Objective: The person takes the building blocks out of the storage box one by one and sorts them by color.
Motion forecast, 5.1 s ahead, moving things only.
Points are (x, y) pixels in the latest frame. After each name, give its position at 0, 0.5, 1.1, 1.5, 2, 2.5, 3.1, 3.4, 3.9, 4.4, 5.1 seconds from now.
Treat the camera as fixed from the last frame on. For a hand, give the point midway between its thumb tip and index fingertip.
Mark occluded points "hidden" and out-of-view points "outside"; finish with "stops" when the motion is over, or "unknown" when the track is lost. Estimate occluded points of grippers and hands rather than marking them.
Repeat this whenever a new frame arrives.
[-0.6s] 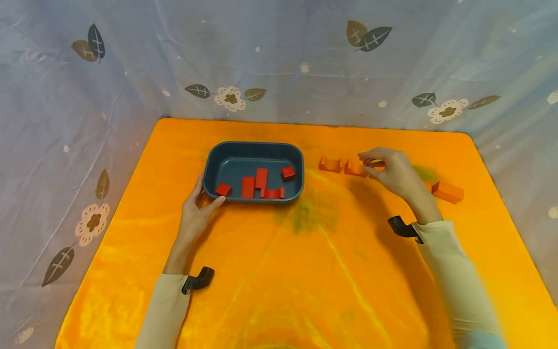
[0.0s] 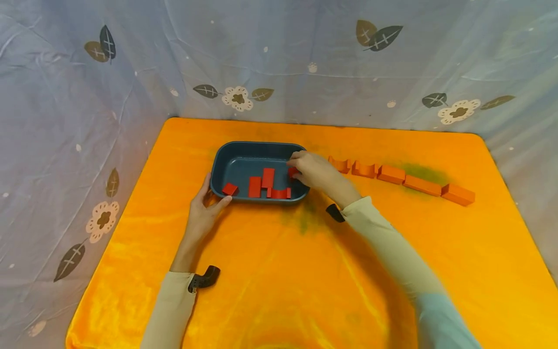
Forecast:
small red cube: (293, 173) (297, 168) (303, 161) (334, 169) (332, 183) stops
flat red rectangular block: (268, 177) (268, 177) (268, 177) (268, 177) (268, 177) (268, 177) (268, 177) (268, 179) (275, 180) (281, 173) (307, 166)
right hand: (291, 172) (297, 176) (305, 159) (338, 167) (335, 183) (337, 180) (291, 171) (270, 176) (281, 178) (280, 171) (319, 163)

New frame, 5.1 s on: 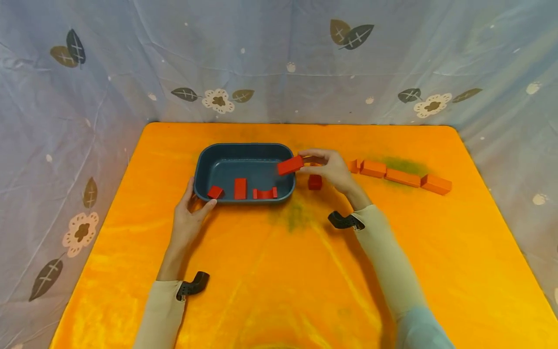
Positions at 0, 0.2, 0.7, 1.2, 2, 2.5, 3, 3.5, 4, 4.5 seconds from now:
flat red rectangular block: (290, 165) (317, 169) (337, 181) stops
thick red rectangular block: (240, 188) (240, 188) (240, 188) (240, 188) (240, 188) (240, 188) (240, 188) (240, 189) (255, 174) (284, 165)
right hand: (301, 161) (330, 166) (348, 180) (348, 184) (317, 171) (277, 172) (249, 178) (242, 183) (255, 174) (291, 162)

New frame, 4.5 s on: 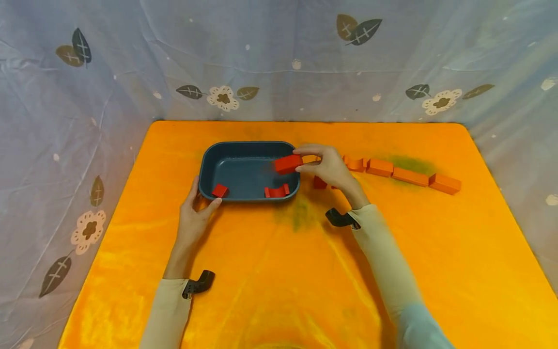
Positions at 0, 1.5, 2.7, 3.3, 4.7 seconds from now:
thick red rectangular block: (289, 164) (373, 180) (371, 185) stops
red arch block: (277, 192) (277, 192) (277, 192) (276, 193) (316, 176)
right hand: (296, 160) (382, 180) (351, 174) (281, 187) (327, 170)

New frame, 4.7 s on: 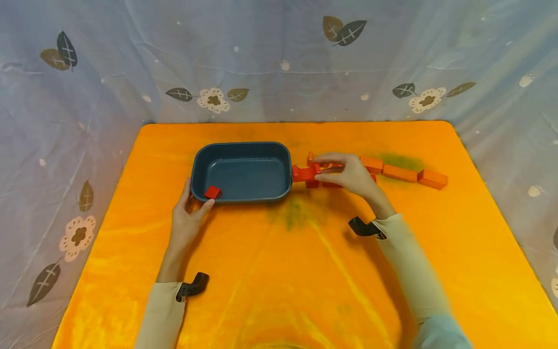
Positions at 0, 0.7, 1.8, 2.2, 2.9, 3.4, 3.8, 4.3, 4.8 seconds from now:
red arch block: (305, 174) (392, 179) (389, 186) stops
small red cube: (213, 193) (213, 193) (213, 193) (213, 193) (213, 193) (213, 193) (210, 193) (234, 177) (287, 168)
right hand: (318, 168) (405, 178) (395, 171) (341, 159) (226, 186) (213, 188) (212, 192) (235, 177) (290, 168)

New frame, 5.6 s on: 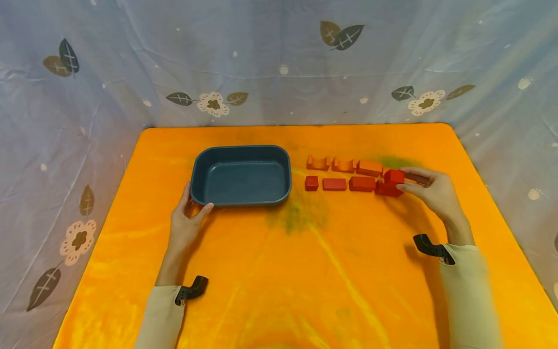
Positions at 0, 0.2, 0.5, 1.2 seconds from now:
small red cube: (394, 178) (421, 182) (418, 190) (414, 193)
right hand: (401, 177) (427, 184) (426, 191) (421, 191)

